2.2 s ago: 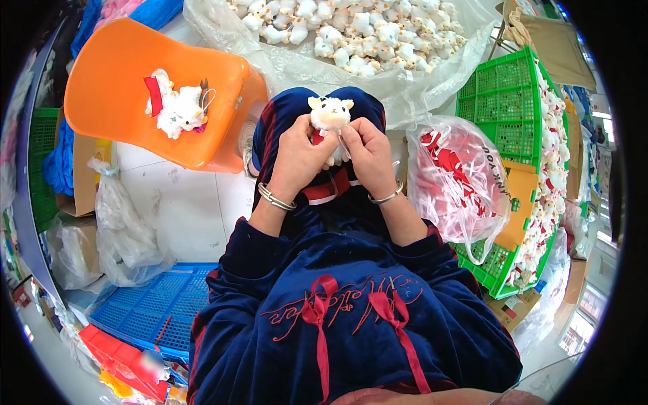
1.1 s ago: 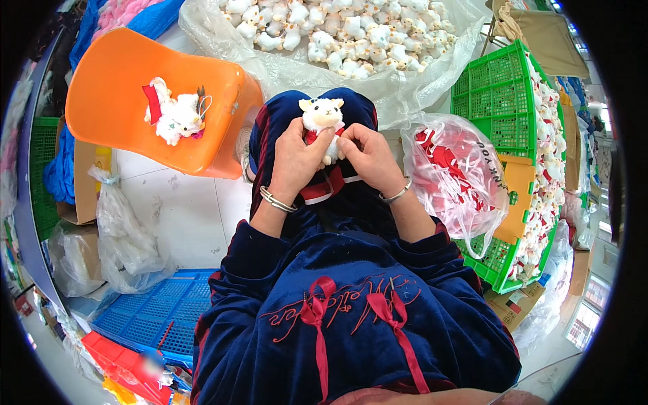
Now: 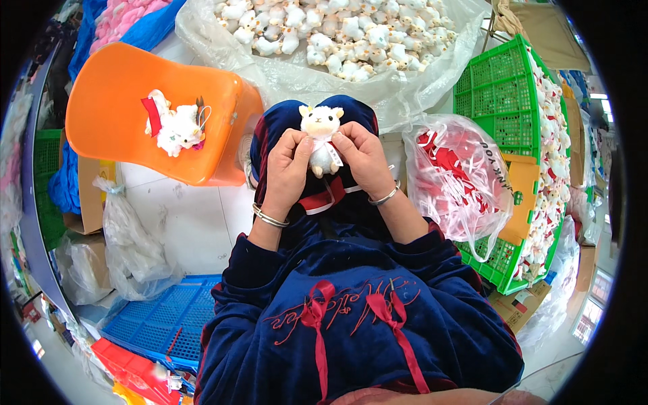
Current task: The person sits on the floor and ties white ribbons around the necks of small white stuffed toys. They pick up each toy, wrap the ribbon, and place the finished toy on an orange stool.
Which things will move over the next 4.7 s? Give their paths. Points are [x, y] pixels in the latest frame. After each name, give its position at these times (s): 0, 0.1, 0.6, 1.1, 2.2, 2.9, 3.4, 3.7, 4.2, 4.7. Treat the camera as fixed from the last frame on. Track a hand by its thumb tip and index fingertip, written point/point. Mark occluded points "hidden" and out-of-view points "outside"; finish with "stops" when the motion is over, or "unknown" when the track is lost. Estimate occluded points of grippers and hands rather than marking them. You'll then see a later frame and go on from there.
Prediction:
white plush goat with red cape and bow: [322, 134] [320, 134] [319, 134] [320, 135] [316, 149] [320, 154] [343, 153] [403, 133] hidden hidden
left hand: [309, 140]/[312, 150] [304, 139]/[311, 149] [312, 154]/[309, 157] [310, 149]/[306, 159] [324, 163]/[301, 125] [330, 167]/[312, 133] [349, 169]/[327, 128] [322, 158]/[304, 109] [307, 135]/[307, 128] [150, 114]/[141, 117]
right hand: [334, 136]/[331, 140] [334, 138]/[331, 141] [334, 142]/[330, 140] [338, 141]/[335, 144] [339, 149]/[333, 146] [386, 131]/[375, 138] [350, 174]/[349, 128] [420, 124]/[414, 111] [389, 162]/[391, 145] [335, 205]/[328, 182]

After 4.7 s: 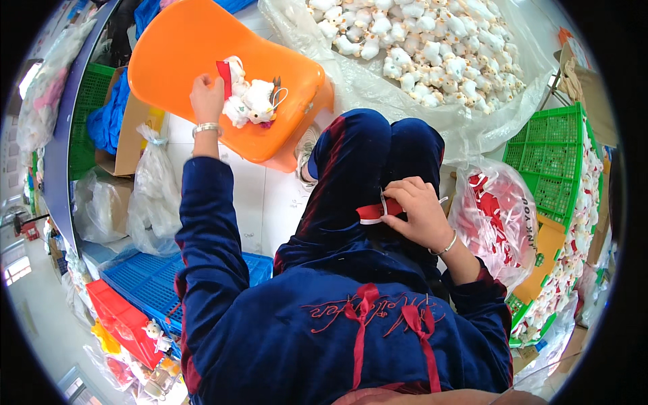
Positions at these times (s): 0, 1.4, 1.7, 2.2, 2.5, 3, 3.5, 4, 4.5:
white plush goat: [236, 74] [392, 151] [394, 147] [393, 143] [388, 141] [388, 136] [393, 171] [390, 174] [381, 172]
red cape with white ribbons: [224, 78] [416, 196] [490, 178] [402, 179] [347, 155] [324, 154] [386, 77] [429, 158] [425, 152]
left hand: [221, 77]/[209, 78] [391, 181]/[378, 144] [371, 160]/[381, 133] [361, 185]/[369, 175] [311, 143]/[320, 137] [282, 146]/[293, 148] [365, 113]/[366, 103] [381, 196]/[384, 165] [383, 186]/[385, 161]
right hand: [386, 219]/[388, 196] [418, 178]/[406, 188] [468, 176]/[466, 163] [368, 203]/[355, 188] [376, 163]/[383, 144] [392, 174]/[382, 150] [416, 189]/[417, 163] [399, 186]/[416, 176] [417, 149]/[409, 144]

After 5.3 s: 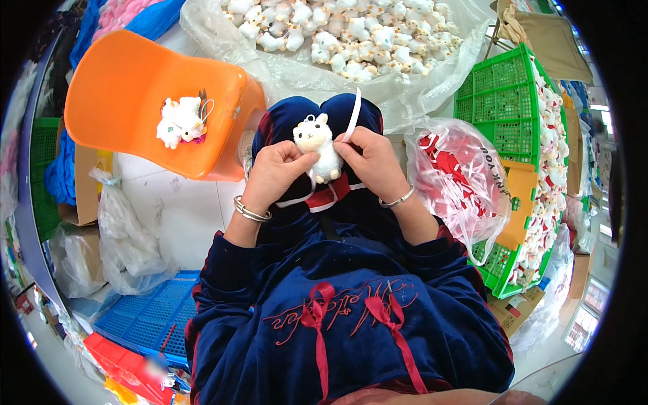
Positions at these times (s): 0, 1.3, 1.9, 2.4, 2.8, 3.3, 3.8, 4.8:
red cape with white ribbons: [338, 145] [300, 155] [306, 154] [313, 154] [316, 149] [316, 149] [317, 148] [330, 144]
left hand: [315, 158]/[302, 164] [317, 157]/[299, 160] [321, 154]/[306, 157] [317, 155]/[309, 151] [318, 153]/[315, 148] [315, 126]/[319, 145] [315, 137]/[321, 134] [328, 152]/[326, 130]
right hand: [338, 147]/[338, 143] [342, 145]/[344, 145] [336, 146]/[343, 145] [328, 151]/[332, 147] [328, 153]/[329, 149] [330, 166]/[328, 160] [328, 144]/[328, 139] [337, 130]/[331, 126]

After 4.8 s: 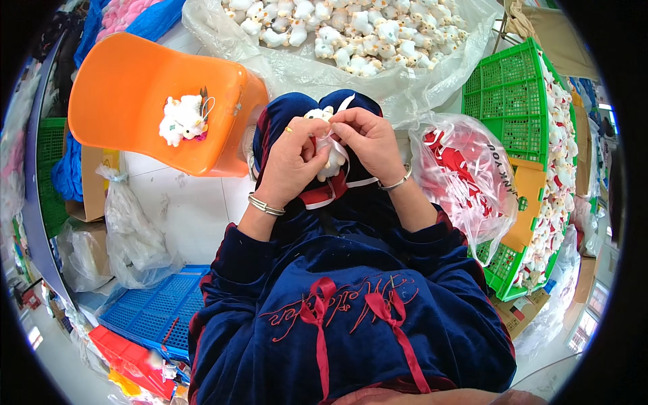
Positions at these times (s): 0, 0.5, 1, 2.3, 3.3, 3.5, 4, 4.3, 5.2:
red cape with white ribbons: [328, 141] [322, 140] [326, 138] [324, 136] [326, 139] [326, 138] [314, 147] [320, 152] [326, 140]
left hand: [326, 149]/[324, 126] [333, 153]/[320, 134] [321, 139]/[319, 134] [321, 134]/[318, 129] [325, 149]/[322, 140] [322, 149]/[319, 141] [305, 144]/[305, 139] [318, 155]/[324, 144] [319, 146]/[320, 148]
right hand: [335, 126]/[329, 123] [341, 122]/[327, 121] [381, 120]/[360, 148] [334, 148]/[334, 145] [338, 136]/[339, 136] [341, 123]/[343, 130] [327, 135]/[342, 138] [317, 148]/[330, 141] [330, 141]/[333, 137]

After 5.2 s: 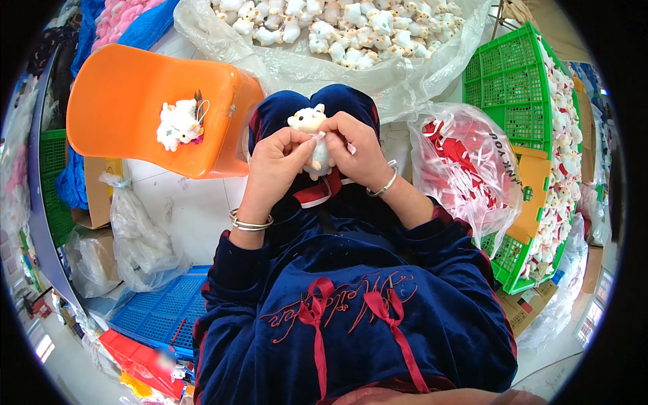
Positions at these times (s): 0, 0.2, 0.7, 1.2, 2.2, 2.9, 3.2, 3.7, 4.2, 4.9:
red cape with white ribbons: [319, 137] [322, 134] [326, 132] [328, 132] [331, 133] [331, 134] [332, 136] [329, 133] [332, 135] [330, 130]
left hand: [312, 143]/[313, 145] [316, 140]/[316, 134] [320, 137]/[321, 127] [325, 138]/[324, 135] [322, 140]/[323, 135] [322, 140]/[323, 137] [322, 139]/[322, 135] [322, 140]/[322, 137] [322, 141]/[322, 136] [324, 143]/[328, 138]
right hand: [322, 138]/[326, 134] [324, 135]/[326, 134] [333, 132]/[333, 133] [335, 125]/[335, 123] [340, 138]/[342, 149] [346, 154]/[348, 149] [345, 140]/[346, 150] [342, 134]/[348, 128] [338, 141]/[340, 143] [331, 133]/[331, 132]

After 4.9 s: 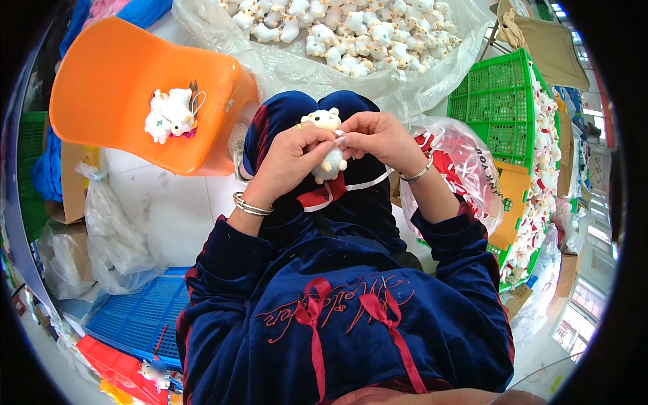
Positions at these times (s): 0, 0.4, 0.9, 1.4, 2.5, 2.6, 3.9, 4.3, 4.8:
red cape with white ribbons: [338, 136] [337, 135] [339, 140] [336, 137] [334, 139] [333, 139] [331, 138] [330, 141] [325, 144]
left hand: [332, 148]/[334, 143] [334, 147]/[336, 143] [334, 149]/[334, 145] [333, 140]/[331, 138] [327, 141]/[327, 137] [327, 141]/[327, 138] [321, 146]/[323, 138] [321, 147]/[318, 139] [308, 143]/[306, 142]
right hand: [340, 139]/[338, 137] [340, 137]/[336, 132] [336, 129]/[339, 132] [341, 145]/[342, 140] [336, 147]/[337, 140] [335, 147]/[337, 140] [332, 149]/[335, 143] [338, 148]/[339, 142] [355, 135]/[355, 124]

